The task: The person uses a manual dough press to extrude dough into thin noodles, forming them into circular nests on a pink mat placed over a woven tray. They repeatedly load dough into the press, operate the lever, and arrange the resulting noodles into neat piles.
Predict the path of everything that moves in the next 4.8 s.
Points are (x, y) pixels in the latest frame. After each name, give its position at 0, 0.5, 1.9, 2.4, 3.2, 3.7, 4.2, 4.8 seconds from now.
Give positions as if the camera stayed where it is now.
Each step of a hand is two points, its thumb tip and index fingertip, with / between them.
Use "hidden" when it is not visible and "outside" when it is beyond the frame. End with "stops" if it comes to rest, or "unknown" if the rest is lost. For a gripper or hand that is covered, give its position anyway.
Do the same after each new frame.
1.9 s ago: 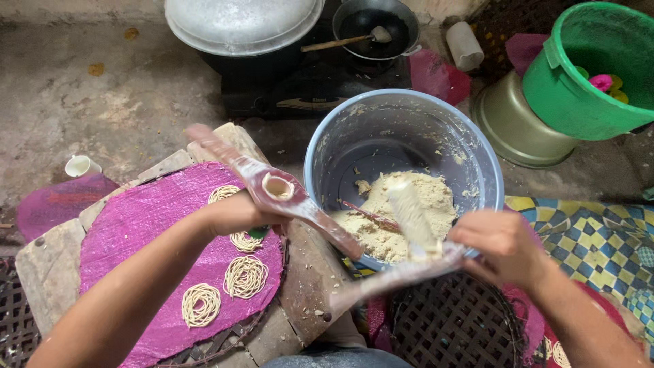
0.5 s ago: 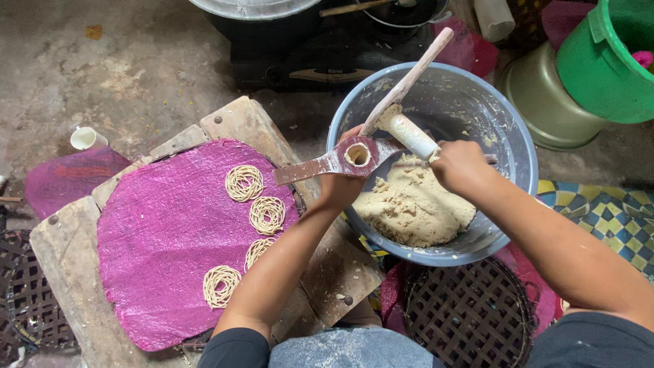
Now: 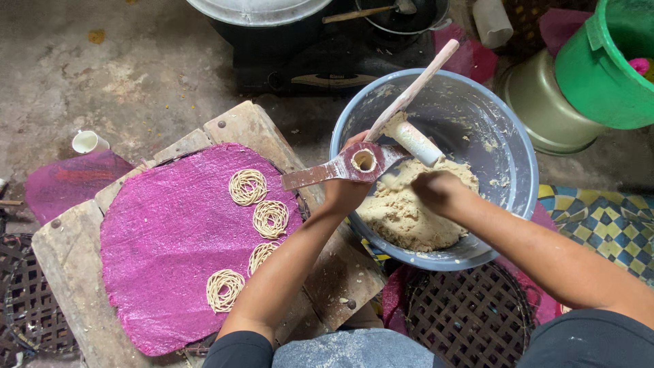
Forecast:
wooden dough press base with barrel: (362, 164) (360, 154) (332, 164) (288, 161) (274, 168) (271, 194) (266, 183) (235, 180)
wooden press handle with white plunger: (405, 103) (404, 97) (375, 114) (308, 100) (288, 104) (307, 137) (286, 125) (247, 112)
wooden dough stick: (434, 182) (392, 203) (430, 171) (397, 166) (357, 178) (384, 188) (387, 191) (429, 159)
left hand: (381, 166)/(369, 135) (375, 158)/(366, 129) (353, 175)/(345, 138) (313, 165)/(295, 132) (279, 156)/(255, 124) (296, 203)/(279, 161) (289, 188)/(273, 158) (265, 185)/(260, 175)
right hand: (415, 186)/(417, 192) (408, 208)/(393, 199) (425, 179)/(413, 169) (396, 180)/(383, 168) (354, 190)/(344, 181) (371, 202)/(356, 193) (360, 203)/(350, 188) (422, 175)/(422, 155)

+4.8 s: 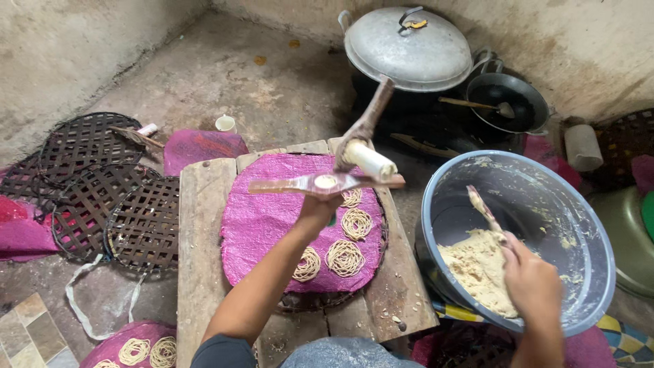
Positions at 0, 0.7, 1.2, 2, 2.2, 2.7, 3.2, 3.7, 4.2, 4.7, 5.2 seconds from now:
wooden dough press base with barrel: (326, 185) (320, 313) (336, 271) (377, 228) (383, 227) (310, 276) (293, 247) (290, 243) (298, 230) (304, 220) (278, 215)
wooden press handle with white plunger: (360, 138) (351, 336) (379, 265) (413, 236) (421, 237) (348, 249) (307, 231) (304, 226) (316, 216) (322, 209) (290, 196)
wooden dough stick: (501, 231) (482, 269) stops
left hand: (348, 198)/(346, 190) (344, 324)/(341, 305) (330, 290)/(336, 261) (303, 239)/(295, 207) (312, 245)/(307, 214) (235, 214)/(284, 186) (219, 206)/(233, 205) (212, 201)/(229, 200) (239, 191)/(263, 190) (280, 244)/(276, 219) (180, 183)/(207, 184)
right hand: (490, 243)/(494, 226) (354, 333)/(354, 320) (396, 317)/(365, 293) (400, 303)/(383, 264) (401, 302)/(385, 265) (380, 269)/(357, 296) (341, 239)/(362, 267) (331, 234)/(350, 256) (337, 223)/(343, 232) (343, 219)/(339, 221) (320, 200)/(337, 225)

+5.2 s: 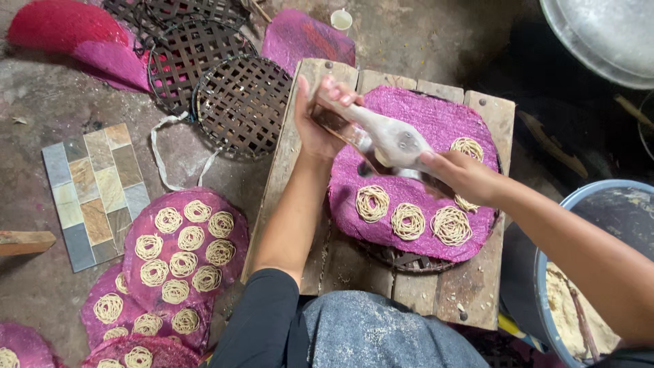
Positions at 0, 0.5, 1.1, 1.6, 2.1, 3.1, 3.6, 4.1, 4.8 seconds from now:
wooden dough press base with barrel: (376, 153) (371, 140) (374, 132) (390, 130) (437, 169) (442, 159) (450, 152) (413, 165) (396, 156)
wooden press handle with white plunger: (398, 140) (387, 127) (392, 123) (408, 121) (456, 165) (460, 153) (465, 145) (425, 154) (406, 147)
left hand: (295, 77)/(324, 90) (289, 72)/(317, 87) (323, 78)/(353, 91) (338, 130)/(344, 117) (391, 92)/(410, 112) (398, 90)/(426, 108) (417, 136)/(423, 137) (353, 82)/(377, 103) (336, 87)/(356, 104)
right hand: (424, 157)/(423, 187) (410, 142)/(412, 161) (414, 138)/(409, 149) (434, 144)/(420, 163) (478, 184)/(467, 194) (484, 170)/(474, 173) (484, 166)/(478, 179) (451, 167)/(447, 195) (431, 160)/(425, 165)

